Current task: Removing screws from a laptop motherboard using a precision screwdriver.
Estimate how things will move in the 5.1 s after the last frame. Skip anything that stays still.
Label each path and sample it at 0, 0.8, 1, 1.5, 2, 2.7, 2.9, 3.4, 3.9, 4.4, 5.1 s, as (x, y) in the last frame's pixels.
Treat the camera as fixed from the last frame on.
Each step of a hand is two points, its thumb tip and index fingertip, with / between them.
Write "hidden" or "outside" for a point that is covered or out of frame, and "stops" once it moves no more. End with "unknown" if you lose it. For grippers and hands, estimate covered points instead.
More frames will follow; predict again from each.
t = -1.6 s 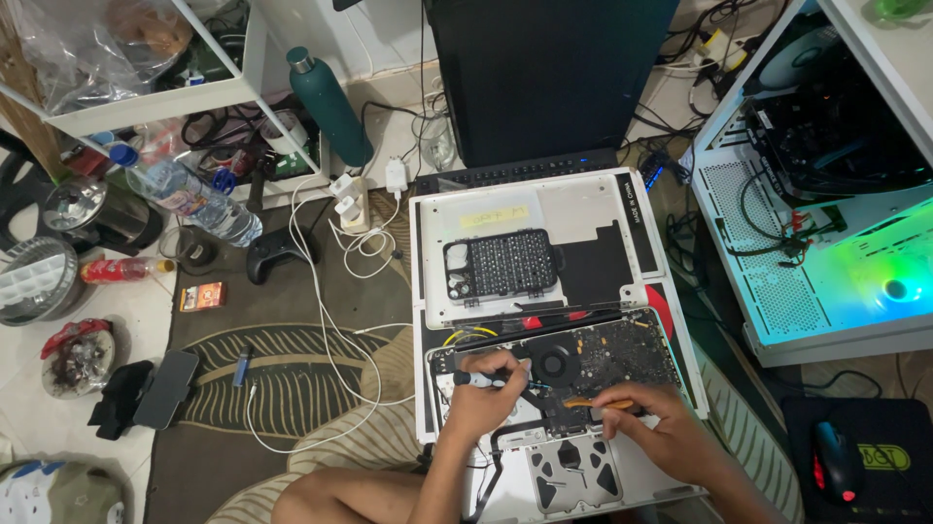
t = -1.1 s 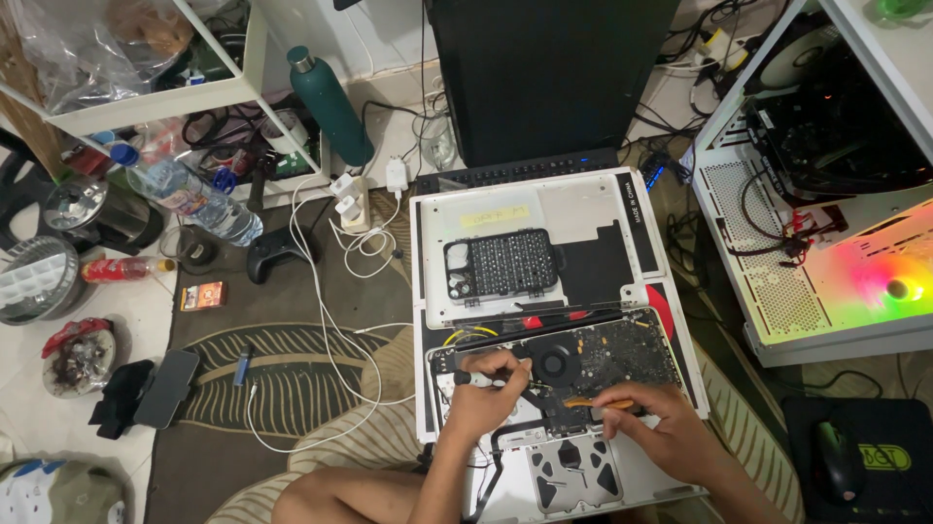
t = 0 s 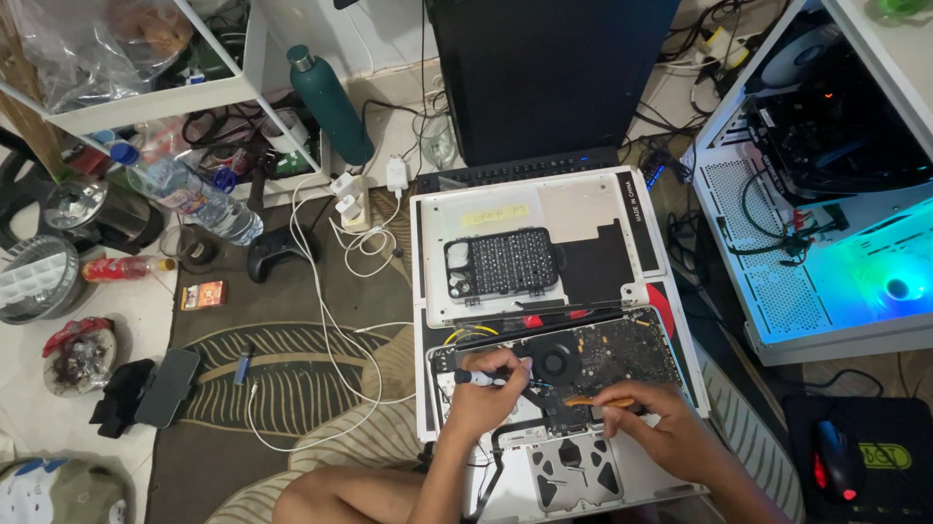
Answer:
precision screwdriver: (487, 380) (486, 380) (486, 379) (490, 365) (484, 355) (478, 352) (461, 355) (473, 350) (480, 339) (491, 350) (501, 356)
small orange brush: (601, 402) (602, 400) (602, 401) (601, 399) (603, 394) (604, 396) (604, 396) (605, 395) (610, 383) (599, 379) (590, 404)
left hand: (527, 366)/(520, 382) (528, 367)/(519, 383) (527, 365)/(517, 385) (520, 364)/(512, 362) (513, 362)/(489, 354) (505, 351)/(489, 349) (497, 348)/(500, 345) (500, 355)/(509, 345) (503, 350)/(498, 327) (516, 359)/(513, 346) (523, 368)/(513, 380)
right hand: (606, 416)/(595, 407) (601, 416)/(590, 409) (601, 416)/(591, 405) (603, 412)/(592, 404) (609, 408)/(597, 398) (607, 410)/(597, 401) (606, 410)/(596, 400) (607, 410)/(595, 400) (616, 400)/(607, 386) (606, 377)/(594, 380) (595, 416)/(587, 411)

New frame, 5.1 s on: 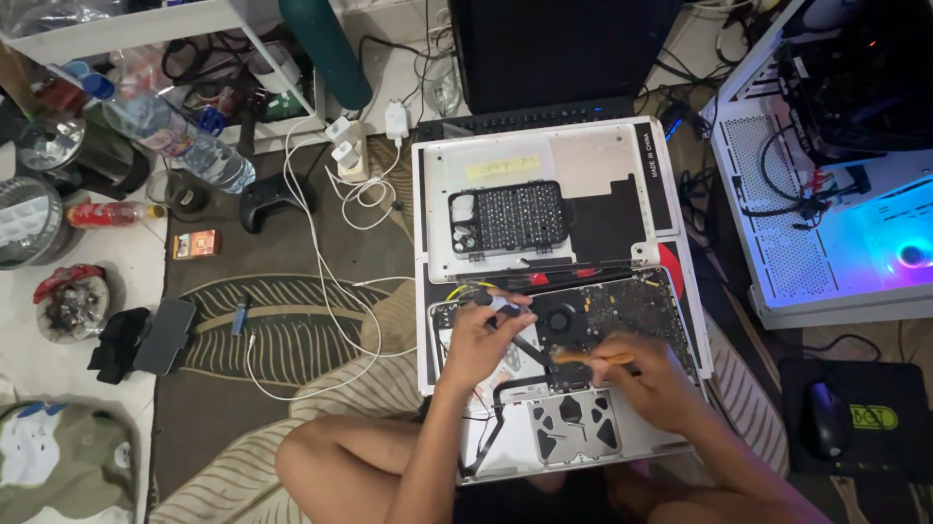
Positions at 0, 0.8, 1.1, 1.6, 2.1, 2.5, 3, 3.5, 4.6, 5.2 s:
small orange brush: (595, 358) (601, 368) (604, 354) (620, 345) (626, 344) (630, 333) (630, 332) (628, 341) stops
left hand: (528, 321)/(518, 332) (539, 332)/(506, 347) stops
right hand: (599, 371)/(591, 365) (602, 374)/(595, 377) (604, 366)/(601, 362) (623, 352)/(617, 353) (627, 347)/(624, 350) (634, 345)/(626, 342) (636, 341)/(627, 338) (633, 342)/(625, 343) (627, 347)/(619, 347) (624, 349)/(618, 349)

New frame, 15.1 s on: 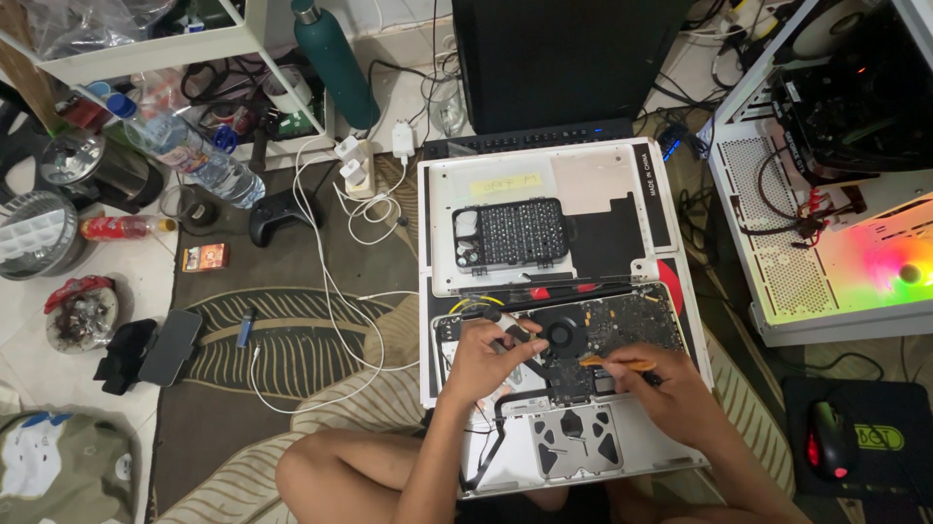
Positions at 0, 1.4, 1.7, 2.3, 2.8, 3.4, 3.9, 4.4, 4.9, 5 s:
small orange brush: (618, 364) (619, 361) (618, 362) (620, 362) (621, 361) (624, 352) (625, 343) (622, 335) stops
right hand: (614, 373)/(608, 370) (615, 374)/(608, 367) (614, 373)/(605, 369) (614, 374)/(608, 366) (616, 372)/(609, 365) (618, 373)/(614, 360) (618, 371)/(614, 350) (617, 374)/(611, 335) stops

